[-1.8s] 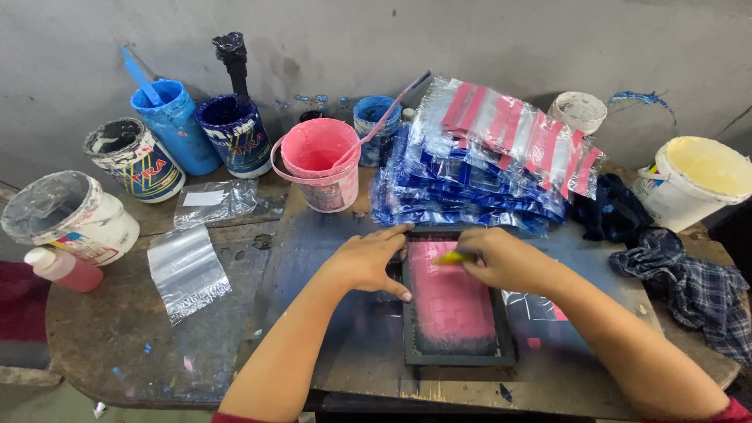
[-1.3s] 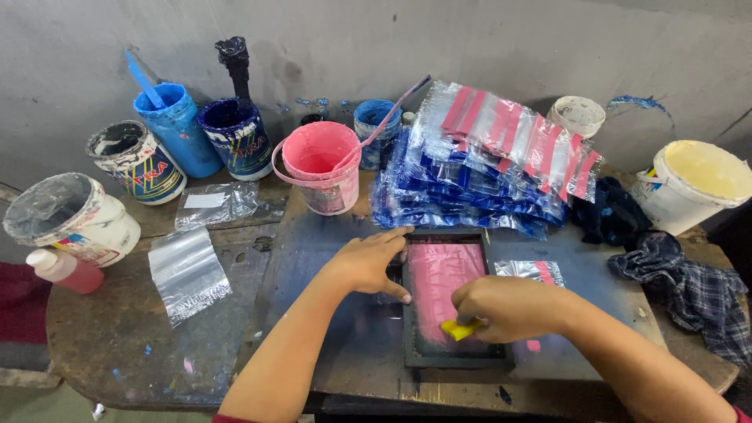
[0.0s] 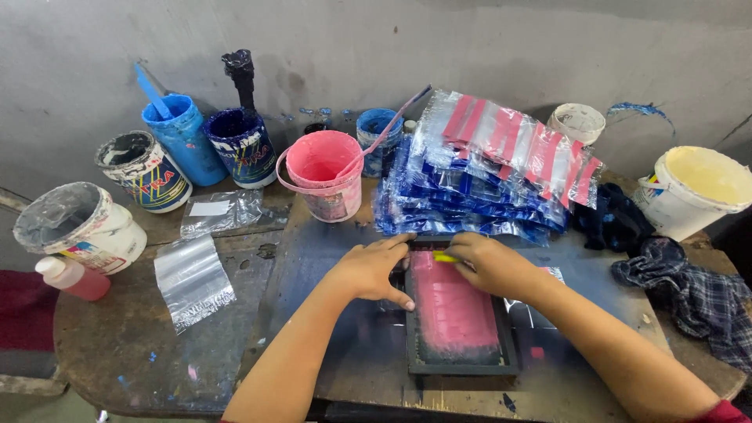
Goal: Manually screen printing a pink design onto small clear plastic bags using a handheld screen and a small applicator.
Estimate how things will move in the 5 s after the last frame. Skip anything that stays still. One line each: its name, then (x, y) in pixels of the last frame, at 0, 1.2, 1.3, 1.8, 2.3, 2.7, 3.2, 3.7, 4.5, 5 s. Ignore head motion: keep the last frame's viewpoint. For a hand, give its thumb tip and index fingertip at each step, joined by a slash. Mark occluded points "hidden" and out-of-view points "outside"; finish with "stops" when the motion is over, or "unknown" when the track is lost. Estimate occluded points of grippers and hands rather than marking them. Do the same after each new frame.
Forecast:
small yellow squeegee: (445, 257) (458, 329) (452, 299) (459, 306) (458, 248) (461, 301) (447, 246) (449, 326) (455, 309) (439, 248)
right hand: (458, 267)/(450, 259) (475, 333)/(462, 333) (467, 307)/(457, 303) (477, 311)/(462, 311) (470, 261)/(462, 248) (478, 308)/(463, 303) (458, 255)/(453, 250) (451, 338)/(466, 336) (473, 317)/(459, 311) (452, 258)/(444, 248)

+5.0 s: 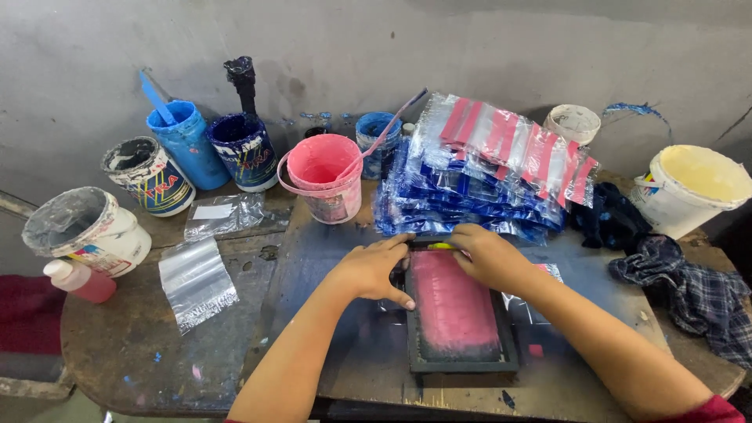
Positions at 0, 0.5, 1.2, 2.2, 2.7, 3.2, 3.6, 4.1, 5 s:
small yellow squeegee: (441, 247) (443, 311) (453, 268) (463, 252) (474, 318) (449, 259) (461, 327) (460, 256) (453, 273)
left hand: (419, 309)/(405, 267) (420, 309)/(404, 266) (420, 308)/(404, 268) (413, 312)/(405, 280) (417, 338)/(410, 273) (415, 337)/(408, 277) (414, 336)/(409, 274) (415, 338)/(406, 287) (415, 337)/(406, 280)
right hand: (453, 256)/(446, 247) (461, 312)/(449, 314) (465, 279)/(456, 269) (476, 260)/(470, 251) (495, 327)/(488, 319) (462, 267)/(458, 262) (481, 334)/(470, 328) (471, 265)/(461, 259) (465, 281)/(455, 275)

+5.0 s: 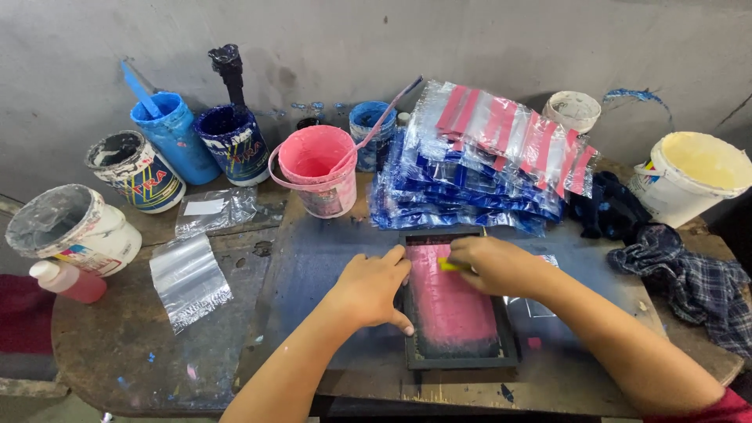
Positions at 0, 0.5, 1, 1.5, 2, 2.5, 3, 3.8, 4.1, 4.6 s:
small yellow squeegee: (451, 266) (454, 271) (442, 285) (437, 251) (444, 316) (443, 247) (456, 307) (444, 229) stops
clear plastic bag with pink stripes: (530, 302) (530, 302) (530, 302) (530, 302) (530, 302) (530, 302) (530, 302) (530, 302) (530, 302) (573, 292)
left hand: (413, 332)/(404, 274) (413, 335)/(403, 275) (413, 335)/(401, 276) (413, 335)/(403, 274) (413, 337)/(402, 277) (412, 335)/(399, 283) (413, 336)/(402, 276) (413, 271)/(393, 282) (412, 271)/(392, 285) (411, 270)/(388, 289)
right hand: (463, 274)/(453, 268) (467, 280)/(453, 275) (457, 290)/(444, 287) (452, 258)/(442, 255) (455, 317)/(445, 321) (457, 255)/(448, 249) (472, 306)/(462, 312) (468, 227)/(466, 217) (506, 255)/(519, 247) (507, 270)/(513, 254)

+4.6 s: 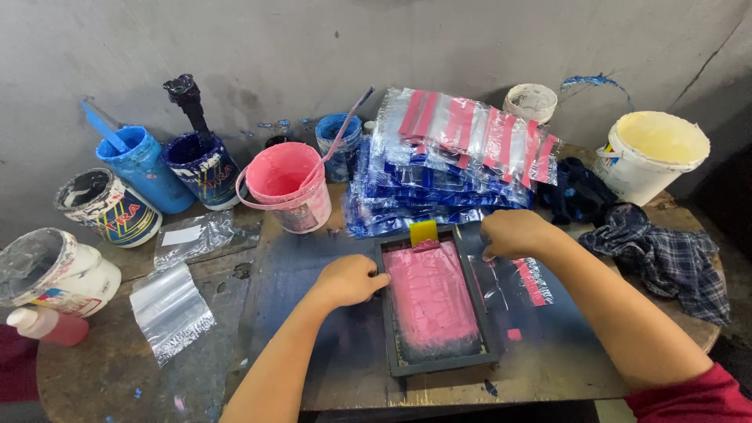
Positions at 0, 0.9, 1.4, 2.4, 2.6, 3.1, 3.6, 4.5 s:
black-framed printing screen with pink ink: (434, 300) (428, 301) (392, 291) (411, 299) (411, 299) (411, 296) (409, 297) (407, 301)
clear plastic bag with pink stripes: (513, 282) (509, 283) (503, 282) (500, 290) stops
left hand: (389, 274)/(368, 295) (384, 273)/(366, 292) (350, 266)/(334, 286) (370, 273)/(357, 288) (370, 273)/(355, 291) (369, 270)/(355, 286) (364, 267)/(349, 276) (369, 273)/(351, 289)
right hand: (485, 263)/(490, 246) (488, 261)/(493, 247) (502, 247)/(503, 239) (453, 252)/(451, 249) (453, 253)/(453, 251) (453, 251)/(453, 250) (451, 250)/(453, 248) (459, 259)/(456, 249)

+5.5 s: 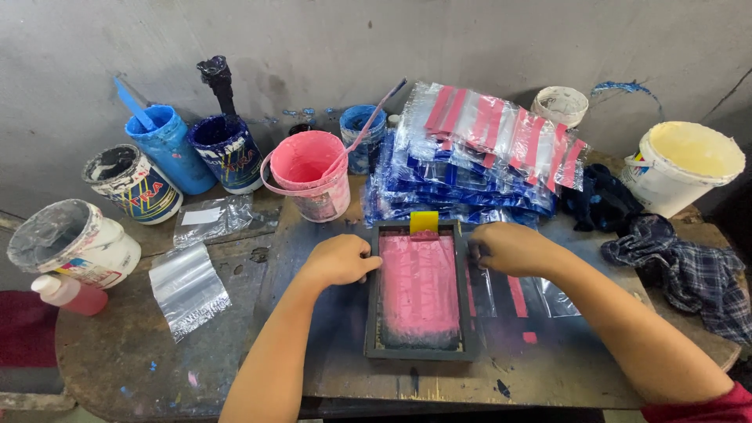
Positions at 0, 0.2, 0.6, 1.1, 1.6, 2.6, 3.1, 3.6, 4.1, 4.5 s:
small yellow squeegee: (424, 223) (424, 223) (424, 223) (424, 223) (424, 223) (424, 223) (424, 223) (424, 223) (424, 223) (414, 247)
black-framed printing screen with pink ink: (419, 290) (414, 290) (381, 269) (370, 267) (392, 279) (424, 291) stops
clear plastic bag with pink stripes: (515, 294) (515, 294) (507, 297) (504, 301) (499, 281) stops
left hand: (381, 260)/(364, 275) (377, 259)/(359, 275) (342, 245)/(324, 266) (331, 244)/(315, 266) (356, 253)/(339, 271) (384, 262)/(369, 278) (384, 263)/(370, 276) (388, 284)/(372, 228) (388, 313)/(383, 234) (388, 314)/(381, 235)
right hand: (479, 266)/(476, 258) (479, 263)/(474, 257) (461, 262)/(449, 260) (463, 279)/(438, 278) (459, 241)/(449, 242) (475, 240)/(467, 237) (473, 241)/(466, 237) (474, 227)/(467, 224) (439, 210)/(428, 206) (435, 255)/(428, 248)

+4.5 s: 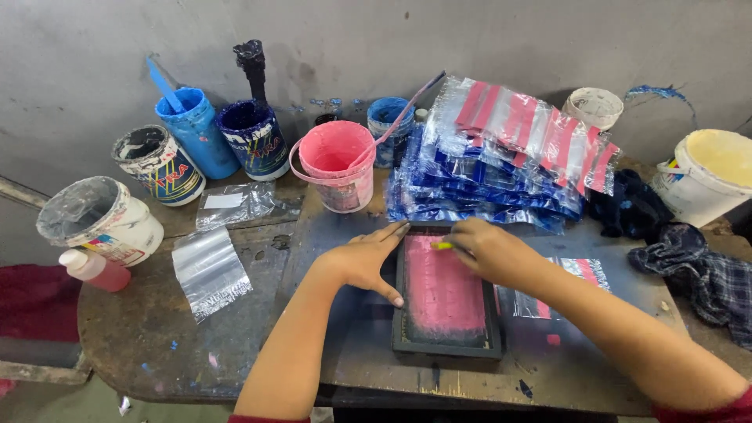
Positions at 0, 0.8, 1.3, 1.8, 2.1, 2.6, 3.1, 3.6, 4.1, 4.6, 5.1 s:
small yellow squeegee: (443, 246) (453, 235) (455, 307) (444, 247) (451, 305) (441, 245) (454, 320) (455, 301) (459, 282) (457, 301) (452, 237)
right hand: (457, 255)/(450, 247) (461, 245)/(465, 242) (473, 320)/(463, 316) (452, 255)/(446, 249) (467, 316)/(452, 312) (451, 253)/(440, 245) (469, 325)/(452, 324) (471, 312)/(455, 303) (471, 292)/(456, 284) (472, 312)/(463, 305) (466, 247)/(461, 238)

